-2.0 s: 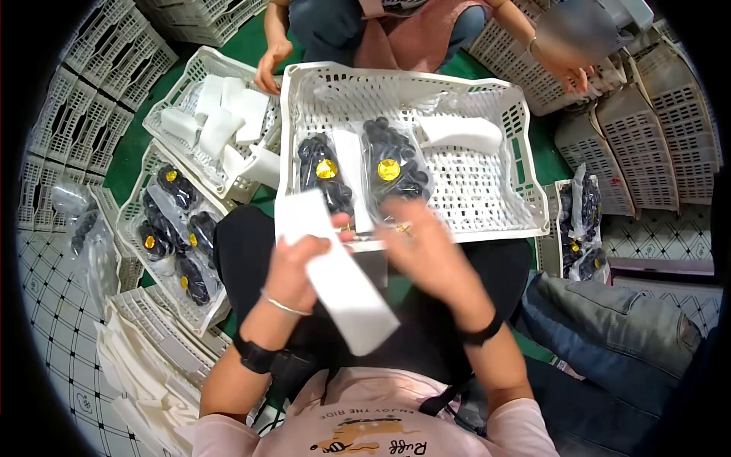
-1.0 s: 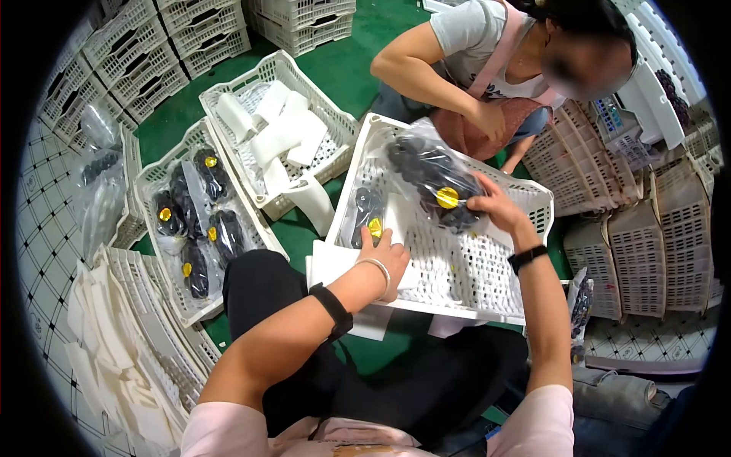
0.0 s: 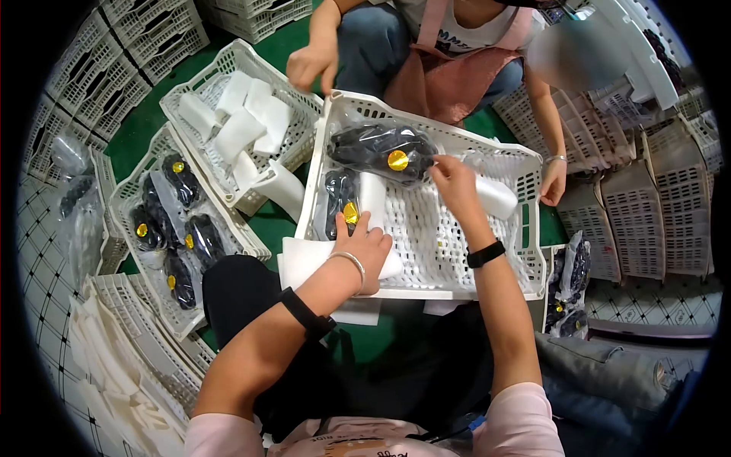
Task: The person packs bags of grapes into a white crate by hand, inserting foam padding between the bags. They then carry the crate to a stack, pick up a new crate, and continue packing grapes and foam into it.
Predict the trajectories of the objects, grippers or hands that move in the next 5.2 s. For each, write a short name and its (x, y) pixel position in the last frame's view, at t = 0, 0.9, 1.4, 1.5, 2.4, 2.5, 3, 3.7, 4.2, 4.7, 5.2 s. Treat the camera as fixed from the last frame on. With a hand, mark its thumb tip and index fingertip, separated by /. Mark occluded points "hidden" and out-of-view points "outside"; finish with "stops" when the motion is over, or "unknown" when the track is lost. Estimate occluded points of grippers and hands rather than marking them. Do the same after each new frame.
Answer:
white plastic crate: (425, 203) (425, 203) (425, 203) (425, 203) (425, 203) (425, 203) (425, 203) (425, 203) (423, 210) (442, 216) (453, 258)
bag of dark grapes: (383, 150) (379, 149) (379, 150) (378, 149) (376, 147) (377, 146) (382, 149) (475, 319) stops
white foam sheet: (326, 263) (325, 262) (325, 262) (326, 262) (328, 261) (328, 262) (328, 261) (318, 257) (298, 202) (287, 227) (314, 275)
right hand: (432, 168)/(436, 155) (419, 156)/(422, 148) (422, 150)/(424, 141) (419, 150)/(423, 139) (375, 149)/(377, 137) (375, 151)/(377, 139) (362, 152)/(363, 137) (389, 200)/(396, 174) (483, 280)/(466, 275) (488, 309)/(492, 293) (522, 326)/(523, 317)

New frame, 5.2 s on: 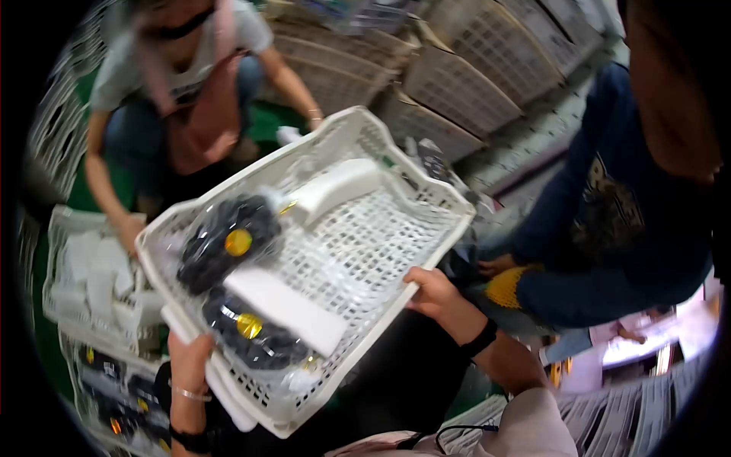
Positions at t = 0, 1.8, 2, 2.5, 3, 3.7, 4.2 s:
white plastic crate: (306, 265) (386, 326) (387, 326) (390, 317) stops
white foam sheet: (209, 371) (316, 320) (317, 326) (378, 323) (428, 321) (429, 320) (422, 329)
curved white foam strip: (336, 189) (336, 189) (336, 189) (462, 300) (454, 315) stops
left hand: (208, 339)/(200, 317) (338, 317)/(334, 305) (340, 313)/(334, 306) (382, 303)/(369, 301) (392, 345)/(391, 330) (374, 353)/(372, 338) (390, 327)/(377, 323)
right hand: (403, 277)/(399, 268) (430, 373)/(423, 375) (442, 343)/(445, 333) (444, 317)/(458, 302) (434, 325)/(429, 315) (436, 320)/(441, 315) (437, 332)/(449, 319)

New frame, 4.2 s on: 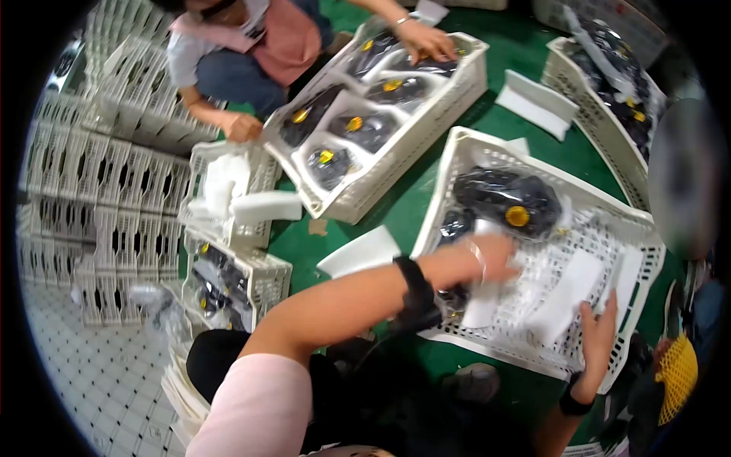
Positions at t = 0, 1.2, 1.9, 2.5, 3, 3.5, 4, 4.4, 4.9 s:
bag of dark grapes: (364, 127) (364, 127) (364, 127) (364, 127) (349, 127) (349, 130) (338, 125) (355, 122) (258, 156)
left hand: (502, 269)/(491, 257) (320, 177)/(315, 162) (311, 175)/(311, 167) (310, 175)/(309, 168) (280, 174)/(285, 167) (230, 233)/(233, 227) (272, 215)/(279, 207) (277, 230)/(285, 222) (239, 216)/(259, 190)
right hand: (585, 307)/(612, 291) (369, 125)/(370, 115) (359, 131)/(355, 121) (371, 125)/(367, 117) (354, 143)/(362, 113) (351, 144)/(353, 113) (339, 127)/(348, 103) (348, 112)/(360, 110) (251, 135)/(262, 136)

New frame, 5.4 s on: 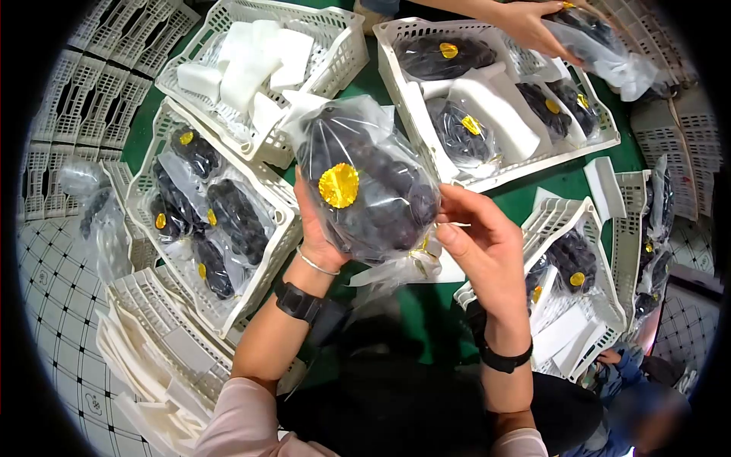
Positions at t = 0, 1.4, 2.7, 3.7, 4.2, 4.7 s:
bag of dark grapes: (365, 183) (173, 214) (198, 241) stops
long bag of dark grapes: (445, 55) (445, 55) (457, 51) (447, 56) (446, 55) (447, 39)
left hand: (290, 171)/(354, 146) (169, 208)/(166, 199) (466, 213)/(484, 187) (461, 223)/(480, 194) (462, 215)/(483, 188) (460, 216)/(480, 180)
right hand: (436, 234)/(440, 194) (440, 216)/(440, 198) (445, 68)/(449, 57) (415, 64)/(410, 49) (419, 60)/(416, 49) (466, 18)/(469, 16)

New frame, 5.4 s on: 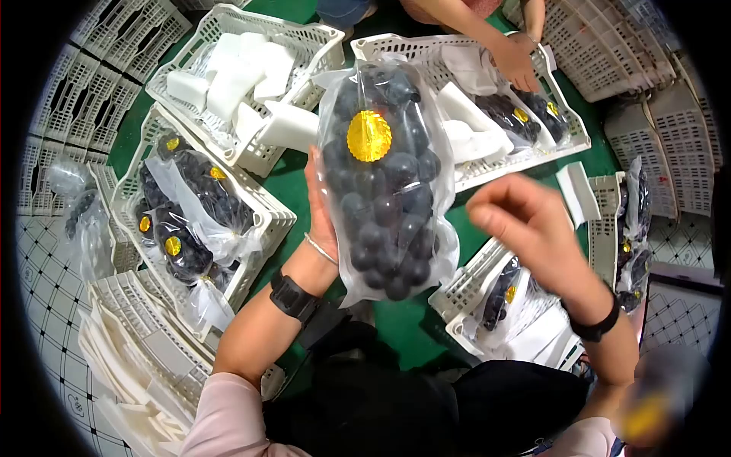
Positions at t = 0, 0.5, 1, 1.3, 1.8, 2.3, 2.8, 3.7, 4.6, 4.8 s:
white foam sheet: hidden hidden hidden hidden hidden hidden (541, 334) (541, 334) (545, 356) (544, 356)
long bag of dark grapes: (383, 181) (412, 190) (433, 211) (434, 217) (425, 219) (145, 175) (148, 165) stops
left hand: (307, 138)/(389, 121) (346, 158)/(423, 151) (385, 196)/(445, 181) (388, 210)/(452, 187) (348, 188)/(414, 182) (132, 186)/(126, 168) (116, 163)/(112, 155) (498, 324)/(509, 300) (490, 322)/(500, 299) (487, 323)/(498, 299)
right hand: (477, 212)/(477, 205) (457, 276)/(462, 255) (476, 241)/(496, 222) (498, 225)/(511, 209) (514, 214)/(510, 208) (529, 189)/(526, 193) (590, 280)/(591, 276) (509, 329)/(516, 314) (522, 338)/(546, 318) (477, 331)/(480, 308)

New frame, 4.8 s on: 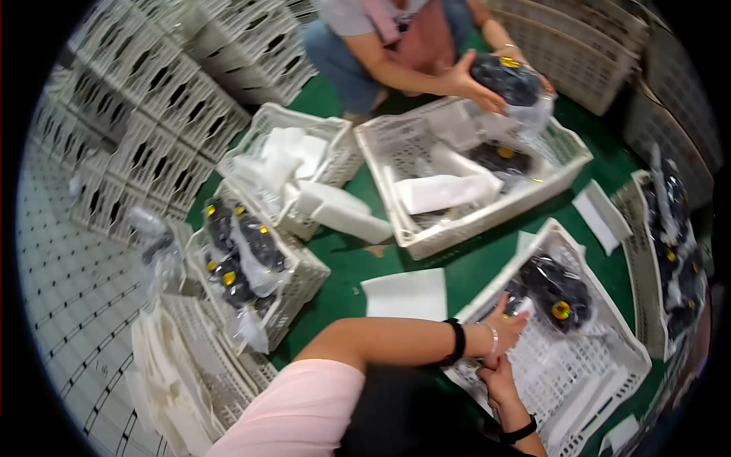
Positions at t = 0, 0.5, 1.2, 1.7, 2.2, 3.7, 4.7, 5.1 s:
white foam sheet: (573, 409) (573, 409) (587, 391) (586, 388) (563, 389) (599, 356) stops
small bag of dark grapes: hidden hidden hidden hidden hidden (417, 195) (590, 318) (546, 349)
left hand: (491, 363)/(508, 339) (496, 362)/(511, 336) (497, 360)/(512, 334) (492, 355)/(506, 333) (493, 358)/(510, 333) (500, 355)/(528, 323) (493, 361)/(514, 332) (495, 356)/(513, 331)
right hand: (480, 372)/(488, 350) (511, 360)/(528, 336) (561, 390)/(592, 368) (569, 396)/(595, 392) (571, 384)/(588, 378) (406, 202)/(436, 181) (567, 358)/(581, 336) (532, 379)/(558, 353)

